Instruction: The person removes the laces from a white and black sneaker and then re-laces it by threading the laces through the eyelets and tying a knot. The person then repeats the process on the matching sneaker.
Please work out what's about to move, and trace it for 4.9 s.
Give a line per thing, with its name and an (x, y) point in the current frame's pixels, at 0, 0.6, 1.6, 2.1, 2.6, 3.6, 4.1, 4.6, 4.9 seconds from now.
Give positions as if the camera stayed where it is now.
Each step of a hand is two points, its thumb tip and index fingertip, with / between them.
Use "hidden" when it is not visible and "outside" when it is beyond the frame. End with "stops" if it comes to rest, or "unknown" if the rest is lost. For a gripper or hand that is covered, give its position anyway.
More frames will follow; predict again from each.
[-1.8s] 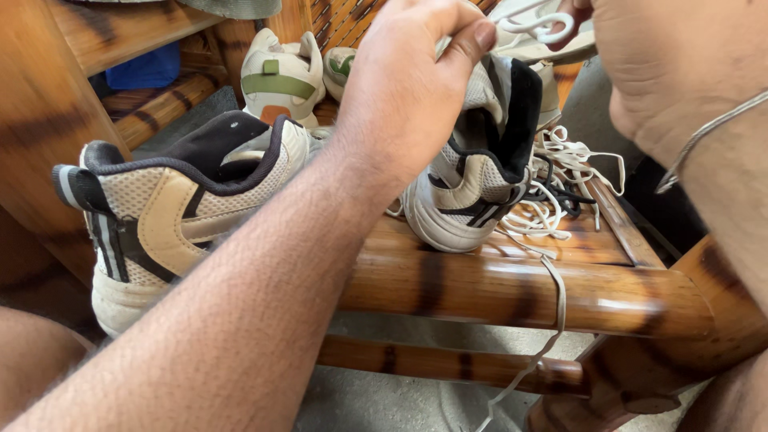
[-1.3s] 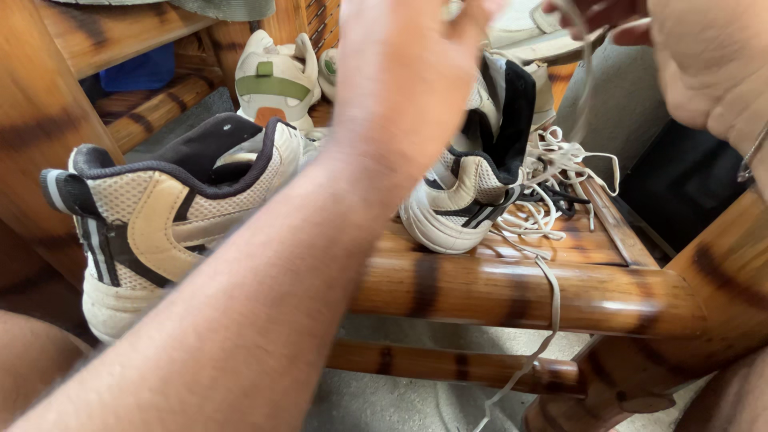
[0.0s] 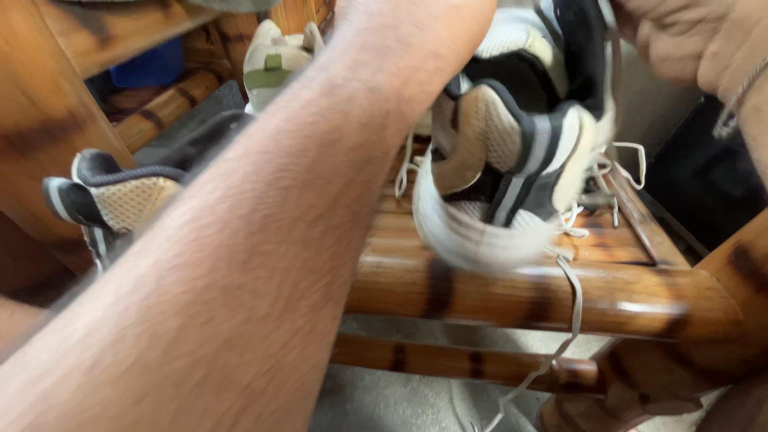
white and black sneaker: (510, 138) (500, 240) (509, 247) (511, 243) (506, 232) (516, 176) (515, 175) (518, 161) (523, 152)
white shoelace: (610, 84) (604, 245) (615, 256) (616, 252) (405, 139) (428, 119) (415, 86) (428, 103) (441, 55)
right hand: outside/(539, 8) (478, 138)/(488, 138) (471, 132)/(470, 143) (470, 142)/(475, 139) (554, 131)/(584, 161) (571, 57)/(560, 97) (581, 63)/(568, 90) (584, 33)/(572, 61) (599, 35)/(589, 73)

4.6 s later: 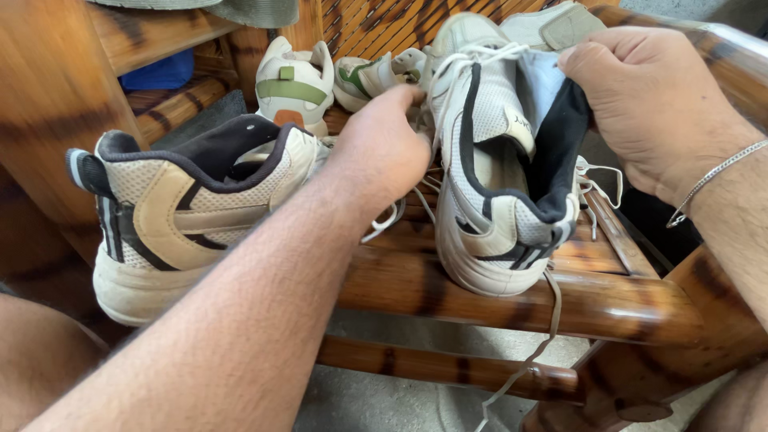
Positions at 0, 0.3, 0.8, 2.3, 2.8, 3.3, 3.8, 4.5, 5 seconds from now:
white and black sneaker: (502, 168) (506, 160) (505, 184) (480, 230) (480, 230) (480, 230) (480, 230) (480, 230) (487, 230)
white shoelace: (422, 114) (436, 71) (398, 34) (554, 157) (512, 86) (405, 76) (392, 133) (423, 102) (403, 180)
left hand: (416, 140)/(416, 101) (412, 93)/(390, 90) outside/(357, 3) (539, 130)/(558, 144) (406, 53)/(422, 82) outside (351, 50)/(386, 70) (405, 56)/(419, 70) (442, 90)/(442, 100)
right hand: (564, 58)/(553, 83) (577, 61)/(569, 94) (567, 96)/(556, 128) (531, 84)/(510, 96) (608, 94)/(596, 92) (521, 32)/(515, 42) (509, 39)/(500, 43) (473, 104)/(468, 97) (503, 152)/(487, 149)

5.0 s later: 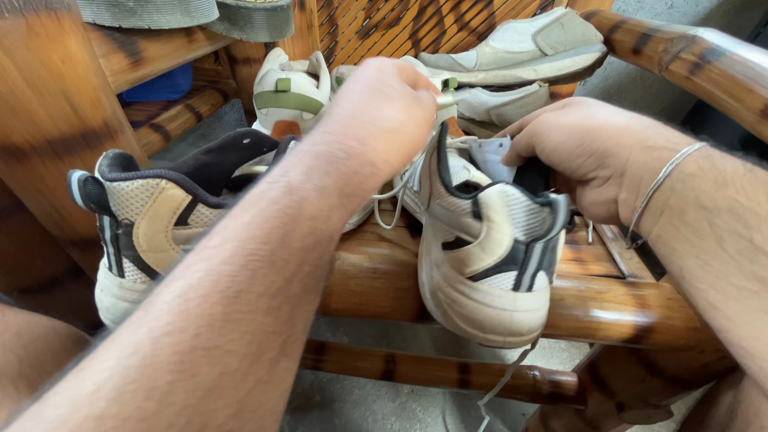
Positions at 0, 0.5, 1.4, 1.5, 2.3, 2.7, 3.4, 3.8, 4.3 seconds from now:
white and black sneaker: (486, 228) (495, 229) (489, 228) (488, 228) (485, 234) (480, 238) (475, 229) (470, 223) (473, 221)
white shoelace: (402, 180) (476, 137) (483, 135) (482, 135) (494, 116) (501, 104) (552, 185) (559, 66) (565, 114)
left hand: (439, 90)/(440, 100) (466, 135)/(436, 110) (467, 149)/(430, 122) (466, 147)/(431, 122) (458, 136)/(451, 132) (481, 143)/(414, 129) (447, 154)/(358, 128) (446, 146)/(376, 130) (443, 153)/(386, 128)
right hand: (501, 150)/(485, 147) (500, 144)/(499, 158) (494, 149)/(471, 142) (496, 148)/(472, 140) (478, 126)/(471, 129) (516, 75)/(510, 81) (505, 146)/(508, 169) outside/(586, 23) outside

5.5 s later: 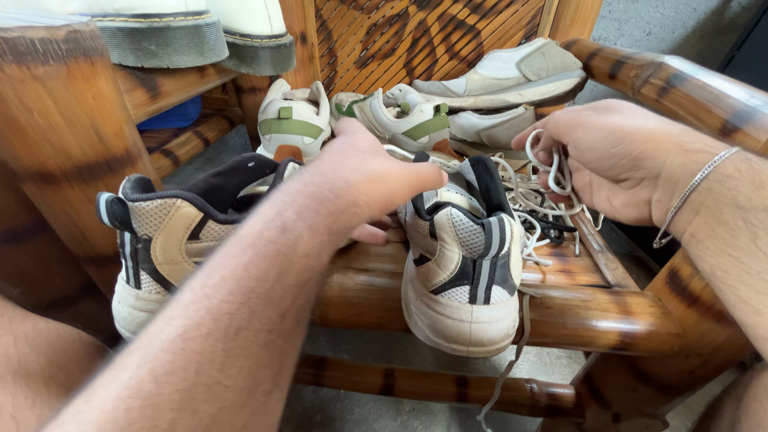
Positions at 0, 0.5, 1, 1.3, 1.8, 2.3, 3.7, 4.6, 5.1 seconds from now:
white and black sneaker: (461, 246) (460, 245) (468, 247) (474, 241) (474, 256) (481, 264) (476, 246) (470, 236) (476, 235)
white shoelace: (546, 162) (563, 124) (515, 90) (460, 150) (430, 170) hidden (386, 166) (351, 86) (395, 183)
left hand: (437, 182)/(357, 147) (435, 179)/(396, 183) (420, 166)/(418, 169) (414, 177)/(431, 174) (402, 187)/(420, 197) (433, 150)/(436, 177) (395, 173)/(382, 182) (284, 23)/(298, 34) (384, 112)/(384, 127)
right hand: (533, 138)/(517, 141) (563, 92)/(557, 64) (511, 97)/(486, 81) (453, 117)/(448, 111) (448, 167)/(450, 154) (446, 168)/(452, 160) (484, 174)/(495, 134) (488, 168)/(492, 193) (503, 171)/(493, 183)

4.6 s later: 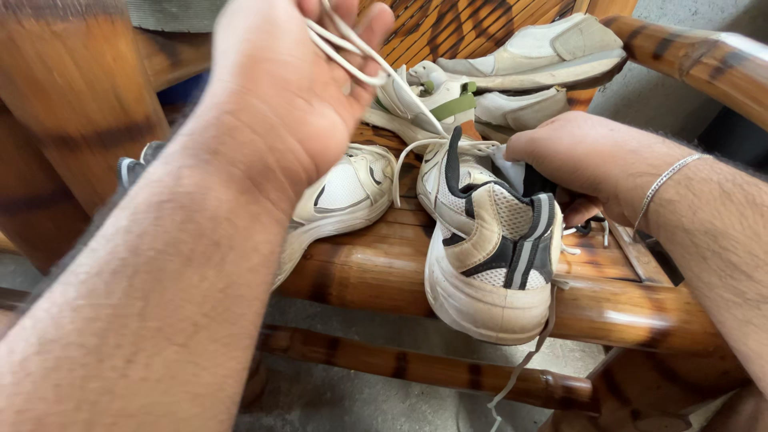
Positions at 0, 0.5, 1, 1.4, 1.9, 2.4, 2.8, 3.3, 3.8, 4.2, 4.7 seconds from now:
white shoelace: (372, 66) (413, 168) (405, 163) (397, 135) (422, 90) (387, 130) (522, 136) (408, 139) (425, 207) hidden hidden
left hand: outside/(320, 9) (404, 95)/(404, 110) (396, 139)/(388, 147) (363, 82)/(368, 108) (415, 46)/(408, 71) (382, 43)/(393, 65) (531, 158)/(519, 181) (367, 56)/(387, 66) (482, 94)/(480, 96) (480, 144)/(484, 139) (487, 154)/(486, 141)
right hand: (510, 156)/(512, 183) (525, 161)/(513, 172) (505, 153)/(507, 170) (506, 154)/(510, 170) (510, 155)/(515, 172) (507, 129)/(516, 142) (485, 79)/(473, 113) (460, 148)/(446, 155) (521, 142)/(518, 169) (533, 158)/(534, 166) (523, 141)/(523, 166)

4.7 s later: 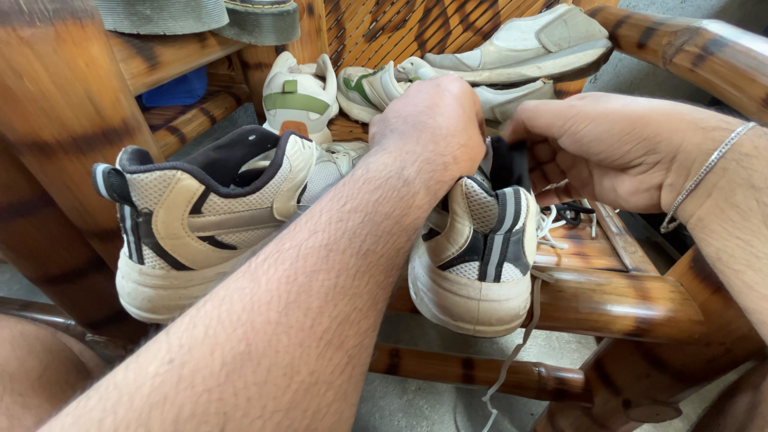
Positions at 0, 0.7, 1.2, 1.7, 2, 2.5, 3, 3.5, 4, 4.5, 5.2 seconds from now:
white and black sneaker: (475, 230) (475, 218) (475, 221) (470, 222) (468, 219) (460, 222) stops
white shoelace: hidden (539, 95) (526, 126) (550, 98) (572, 103) (584, 95) (542, 140) (568, 150) (511, 128) (512, 116) (500, 65)
left hand: (472, 143)/(472, 130) (479, 156)/(459, 81) (465, 172)/(416, 103) (464, 172)/(419, 148) (431, 152)/(414, 156) (433, 119)/(410, 150) (378, 125)/(394, 142) (363, 127)/(368, 128) (465, 129)/(393, 117) (431, 147)/(422, 108) (468, 103)/(473, 100)
right hand: (509, 129)/(509, 156) (584, 73)/(560, 81) (544, 111)/(540, 132) (552, 96)/(549, 111) (635, 89)/(616, 95) (657, 82)/(638, 78) (600, 72)/(609, 77) (637, 62)/(629, 77) (503, 100)/(507, 123) (496, 129)/(498, 135) (535, 51)/(496, 34)

